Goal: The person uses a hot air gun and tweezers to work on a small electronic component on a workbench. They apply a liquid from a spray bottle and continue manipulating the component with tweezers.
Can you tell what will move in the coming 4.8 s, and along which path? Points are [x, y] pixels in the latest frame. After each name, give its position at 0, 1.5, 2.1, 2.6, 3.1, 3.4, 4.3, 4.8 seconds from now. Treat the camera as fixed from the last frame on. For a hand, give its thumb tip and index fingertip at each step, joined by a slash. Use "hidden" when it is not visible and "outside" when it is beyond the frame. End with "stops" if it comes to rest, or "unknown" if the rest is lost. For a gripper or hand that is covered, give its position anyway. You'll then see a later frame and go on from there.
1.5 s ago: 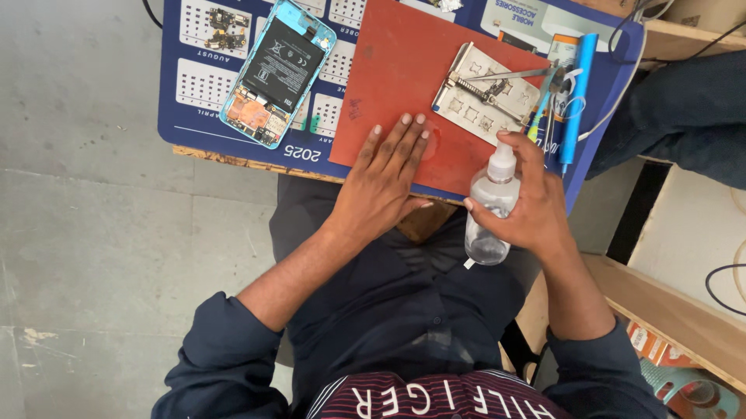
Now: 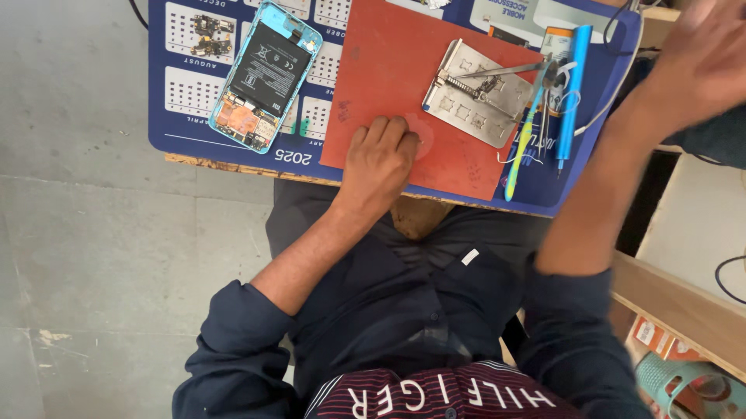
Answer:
tiny electronic component: hidden [402, 145] [415, 156] [417, 165] [419, 171] [420, 176] [419, 179] [418, 182]
left hand: [408, 148]/[408, 143] [397, 150]/[395, 148] [405, 162]/[406, 151] [410, 170]/[410, 155] [400, 171]/[417, 158] [404, 177]/[419, 165] stops
right hand: outside [408, 149]/[407, 135] [418, 152]/[417, 139] [424, 162]/[423, 151] [423, 168]/[422, 161] [421, 171]/[420, 164] [420, 176]/[419, 169] [419, 177]/[418, 169]

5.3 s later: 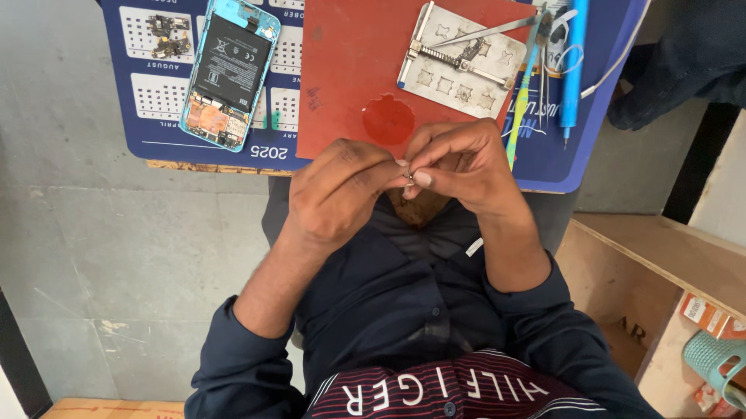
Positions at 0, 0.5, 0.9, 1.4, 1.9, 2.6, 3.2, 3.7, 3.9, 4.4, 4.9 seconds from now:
left hand: [407, 175]/[398, 162] [397, 184]/[398, 169] [399, 186]/[399, 175] [398, 186]/[400, 173] [394, 182]/[403, 175] [399, 182]/[397, 169] [397, 183]/[398, 171] [394, 180]/[396, 169] [392, 180]/[397, 172] [398, 178]/[397, 166] [390, 179]/[398, 171]

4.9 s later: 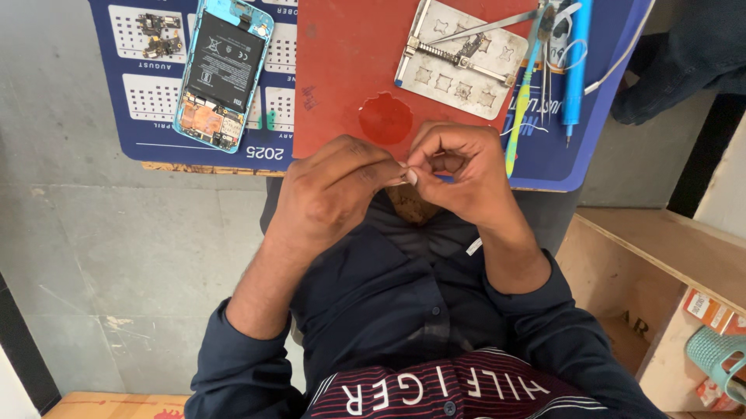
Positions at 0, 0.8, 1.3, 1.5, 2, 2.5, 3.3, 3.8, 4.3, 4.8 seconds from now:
metal tweezers: [485, 27] [485, 27] [485, 27] [485, 27] [485, 27] [485, 27] [492, 49] [476, 104] [496, 163] [486, 175]
tiny electronic component: [406, 175] [407, 174] [401, 163] [401, 162] [401, 161] [398, 166] [383, 153] [380, 148] [393, 170] [392, 173]
left hand: [389, 178]/[396, 170] [394, 179]/[399, 169] [390, 161]/[396, 151] [389, 159]/[399, 154] [389, 158]/[402, 156] [387, 163]/[401, 161] [376, 161]/[375, 147] [374, 155]/[373, 140] [385, 172]/[384, 159] [383, 174]/[382, 159]
right hand: [406, 170]/[412, 170] [409, 169]/[416, 170] [415, 161]/[412, 144] [412, 164]/[416, 143] [408, 161]/[413, 151] [423, 161]/[418, 162] [487, 62]/[483, 50] [479, 93]/[471, 85] [469, 176]/[460, 155] [448, 179]/[451, 166]

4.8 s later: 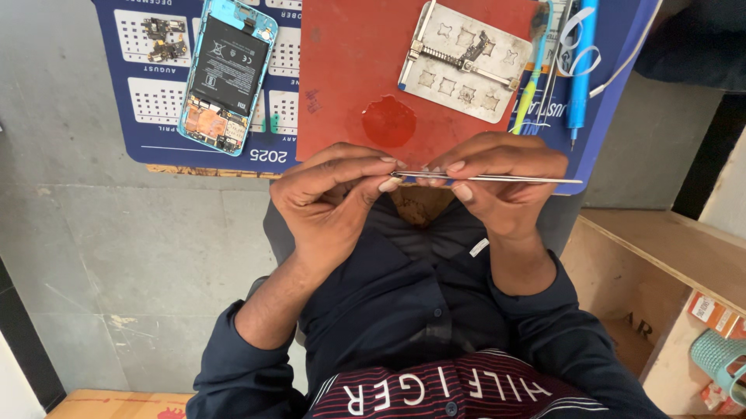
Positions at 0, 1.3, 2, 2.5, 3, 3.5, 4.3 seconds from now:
metal tweezers: [490, 178] [481, 172] [491, 169] [496, 176] [509, 179] [504, 189] [499, 201]
tiny electronic component: [395, 176] [394, 186] [400, 191] [399, 189] [406, 184] [404, 191] [397, 190]
left hand: [386, 177]/[385, 162] [390, 181]/[396, 172] [394, 187]/[403, 178] [390, 179]/[400, 180] [394, 185]/[399, 176] stops
right hand: [451, 182]/[454, 169] [458, 175]/[446, 172] [471, 174]/[455, 165] [454, 188]/[457, 173] [457, 186]/[468, 169] [450, 193]/[460, 180] [438, 192]/[450, 184]

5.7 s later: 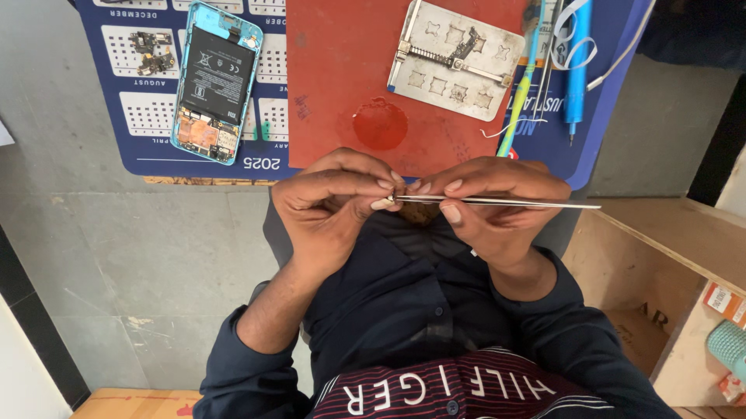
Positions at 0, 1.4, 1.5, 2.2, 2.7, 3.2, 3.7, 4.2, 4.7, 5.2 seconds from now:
metal tweezers: [498, 203] [504, 198] [501, 199] [500, 212] [497, 212] [497, 216] [498, 216] [496, 223] [499, 214] [502, 221]
right hand: [445, 198]/[450, 185] [453, 191]/[455, 178] [450, 193]/[453, 180] [443, 206]/[447, 194] [439, 205]/[444, 196] [440, 208]/[444, 200] [440, 210]/[443, 201] [432, 208]/[438, 203] [440, 204]/[449, 198] [436, 210]/[446, 201]

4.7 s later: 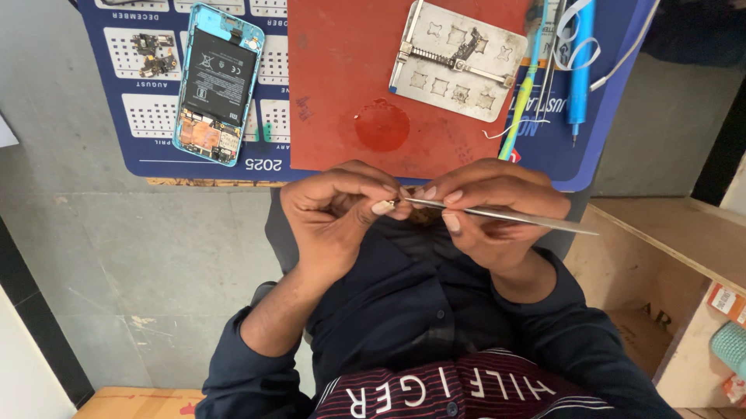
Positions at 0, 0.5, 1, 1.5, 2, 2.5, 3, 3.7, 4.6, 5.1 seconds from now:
metal tweezers: [500, 215] [503, 222] [503, 223] [497, 227] [493, 231] [494, 235] [499, 233] [501, 224] [498, 210] [513, 195]
left hand: [386, 198]/[389, 191] [391, 202]/[396, 186] [391, 202]/[395, 188] [392, 203]/[395, 193] [390, 204]/[399, 194] [389, 204]/[399, 197] [388, 205]/[401, 203] [387, 201]/[400, 199] [388, 201]/[400, 197] [393, 198]/[399, 187]
right hand: [441, 206]/[450, 199] [438, 212]/[447, 203] [439, 213]/[446, 203] [427, 214]/[437, 208] [430, 216]/[439, 208] [429, 220]/[436, 210] [430, 222]/[437, 214] [433, 216]/[438, 202] [437, 210]/[434, 200] [450, 198]/[445, 188]

